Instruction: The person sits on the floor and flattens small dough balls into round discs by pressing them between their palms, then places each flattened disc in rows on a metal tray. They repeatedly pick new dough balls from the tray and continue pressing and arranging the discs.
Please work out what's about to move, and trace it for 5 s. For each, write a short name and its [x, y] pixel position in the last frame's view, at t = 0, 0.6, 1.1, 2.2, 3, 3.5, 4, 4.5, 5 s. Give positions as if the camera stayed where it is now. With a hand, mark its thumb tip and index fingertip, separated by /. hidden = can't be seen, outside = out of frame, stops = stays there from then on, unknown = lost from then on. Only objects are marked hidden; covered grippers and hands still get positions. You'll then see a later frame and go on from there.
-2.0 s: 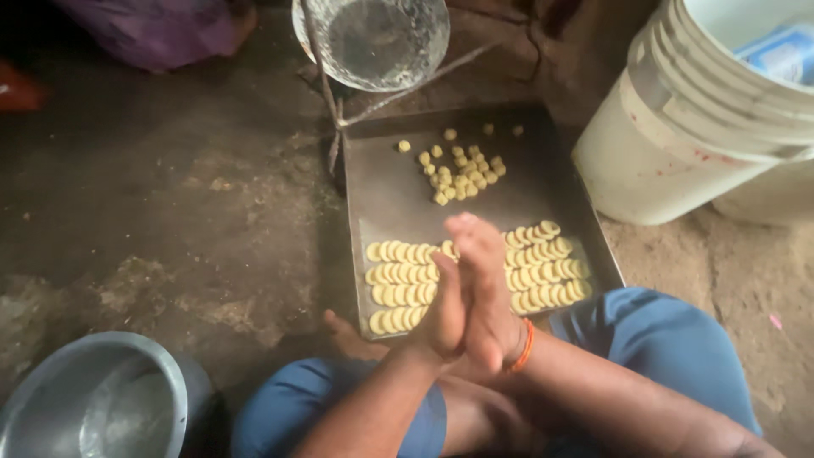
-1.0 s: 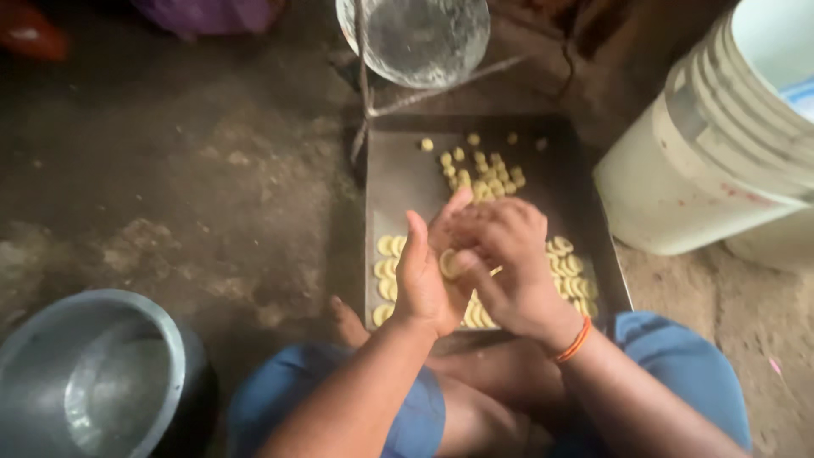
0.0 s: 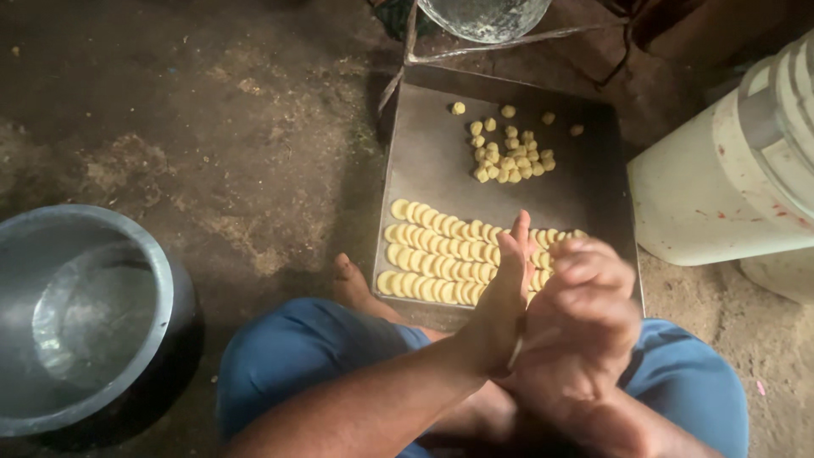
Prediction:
yellow dough piece: [516, 350] [453, 269] hidden [408, 184] stops
yellow dough piece: hidden hidden hidden hidden hidden hidden [531, 175] [465, 203] [465, 203]
left hand: [496, 238]/[532, 215] [454, 184]/[536, 177] [571, 236]/[549, 197] [585, 259]/[552, 229] [545, 206]/[521, 177] [473, 211]/[478, 210] [458, 200]/[468, 194] [489, 229]/[512, 204] [518, 265]/[543, 183]
right hand: [634, 420]/[563, 299] [522, 250]/[504, 243] [489, 180]/[491, 175] [479, 120]/[479, 116] [557, 111]/[558, 102] [486, 207]/[485, 185] [544, 181]/[547, 171] [493, 219]/[498, 168] [531, 274]/[540, 170]

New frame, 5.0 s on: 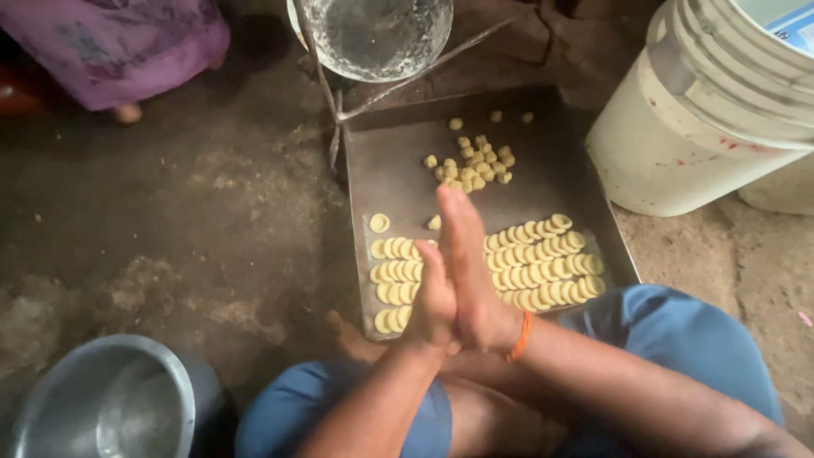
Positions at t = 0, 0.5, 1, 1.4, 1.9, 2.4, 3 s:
yellow dough piece: hidden hidden [427, 263] [411, 277] [439, 338] [443, 336] [419, 187]
left hand: [443, 292]/[452, 205] [413, 256]/[458, 215] [410, 221]/[448, 200] [377, 207]/[430, 201] [445, 240]/[502, 240] [439, 241]/[506, 224] [415, 219]/[410, 194]
right hand: [459, 296]/[450, 192] [488, 321]/[442, 220] [468, 222]/[444, 205] [427, 276]/[417, 255] [541, 362]/[464, 279] [560, 315]/[487, 245] [431, 194]/[432, 187]

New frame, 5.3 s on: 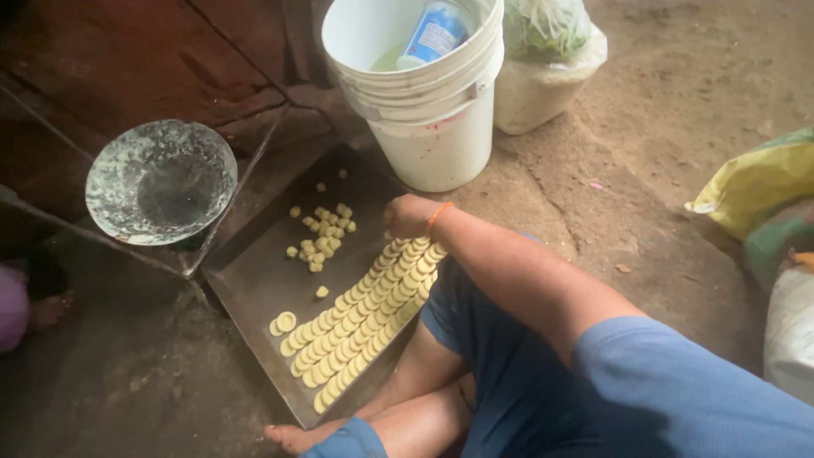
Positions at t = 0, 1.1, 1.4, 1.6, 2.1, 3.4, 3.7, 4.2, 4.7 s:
yellow dough piece: [322, 291] [293, 260] [283, 249] [261, 278] hidden hidden hidden [274, 364] [319, 381]
right hand: [388, 236]/[389, 228] [324, 292]/[318, 288] [288, 254]/[280, 243] [268, 295]/[255, 276] [256, 407]/[207, 346] [275, 335]/[271, 288] [310, 303]/[275, 326] [278, 365]/[260, 349] [318, 330]/[283, 330]

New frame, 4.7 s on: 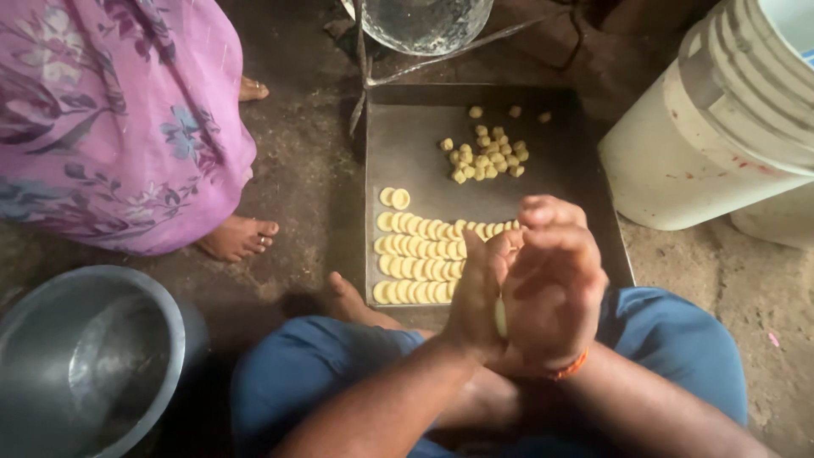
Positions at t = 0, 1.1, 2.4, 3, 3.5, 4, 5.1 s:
yellow dough piece: [501, 318] [488, 226] [409, 199] stops
left hand: [490, 240]/[534, 244] [417, 205]/[411, 181] [509, 231]/[483, 200] [450, 220]/[469, 190] [453, 231]/[479, 201] [469, 231]/[506, 212] [426, 193]/[473, 204]
right hand: [590, 289]/[527, 249] [478, 232]/[483, 220] [478, 155]/[479, 140] [474, 192]/[458, 159] [491, 227]/[492, 150] [496, 273]/[498, 180] [476, 258]/[465, 234]

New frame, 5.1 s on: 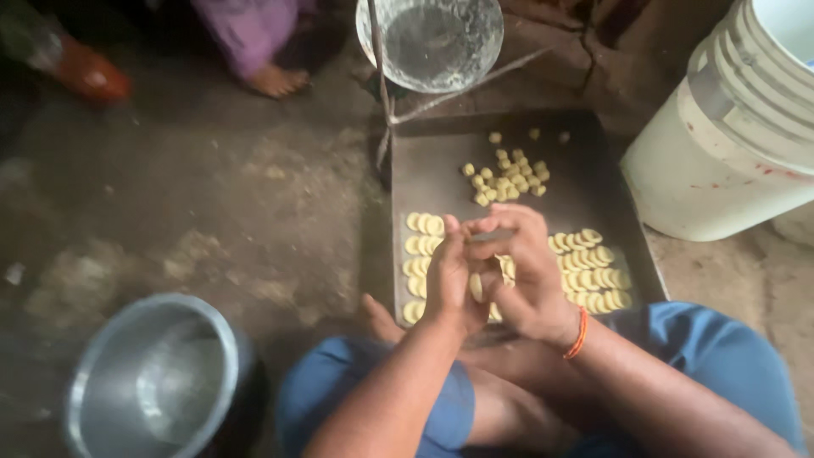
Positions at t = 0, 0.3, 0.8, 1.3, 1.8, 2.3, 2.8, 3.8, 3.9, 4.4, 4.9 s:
yellow dough piece: [477, 288] [504, 331] [498, 328] [481, 271] [444, 226] stops
yellow dough piece: hidden hidden hidden hidden hidden hidden [502, 151] [441, 219] [445, 226] hidden hidden
left hand: [445, 218]/[490, 225] [511, 253]/[553, 250] [484, 254]/[546, 232] [421, 226]/[433, 206] [584, 292]/[558, 264] [586, 306]/[560, 276] [502, 216]/[481, 194] [433, 210]/[443, 207] [431, 208]/[438, 210] [461, 259]/[479, 223] [475, 270]/[497, 220]
right hand: [493, 277]/[481, 255] [601, 321]/[532, 264] [616, 331]/[541, 263] [481, 270]/[483, 261] [452, 226]/[452, 218] [480, 206]/[480, 188] [501, 150]/[501, 147] [492, 207]/[490, 207] [514, 186]/[513, 185] [483, 273]/[473, 208] [509, 337]/[501, 215]

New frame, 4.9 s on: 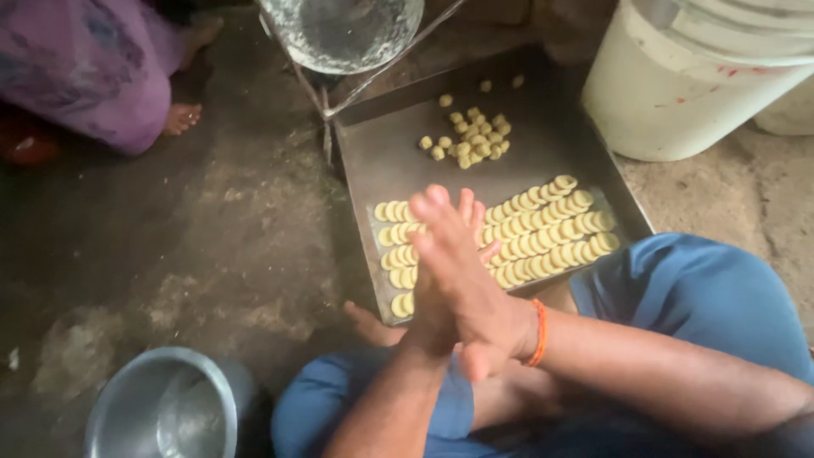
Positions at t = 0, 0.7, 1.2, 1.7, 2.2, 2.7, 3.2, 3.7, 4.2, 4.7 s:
yellow dough piece: hidden [476, 276] [418, 278] [438, 298] [461, 321] [434, 217] [424, 210] [418, 205] stops
left hand: [430, 264]/[448, 201] [438, 245]/[486, 209] [368, 209]/[421, 191] [470, 246]/[509, 222] [434, 224]/[532, 208] [377, 212]/[377, 194] [419, 214]/[415, 199] [439, 200]/[423, 185] [407, 189]/[420, 195] [404, 230]/[435, 182]
right hand: [470, 335]/[438, 204] [527, 223]/[464, 213] [433, 273]/[421, 254] [511, 322]/[467, 292] [513, 291]/[464, 262] [431, 222]/[437, 213] [434, 196]/[429, 187] [446, 140]/[440, 132] [464, 174]/[456, 167] [433, 253]/[416, 178]

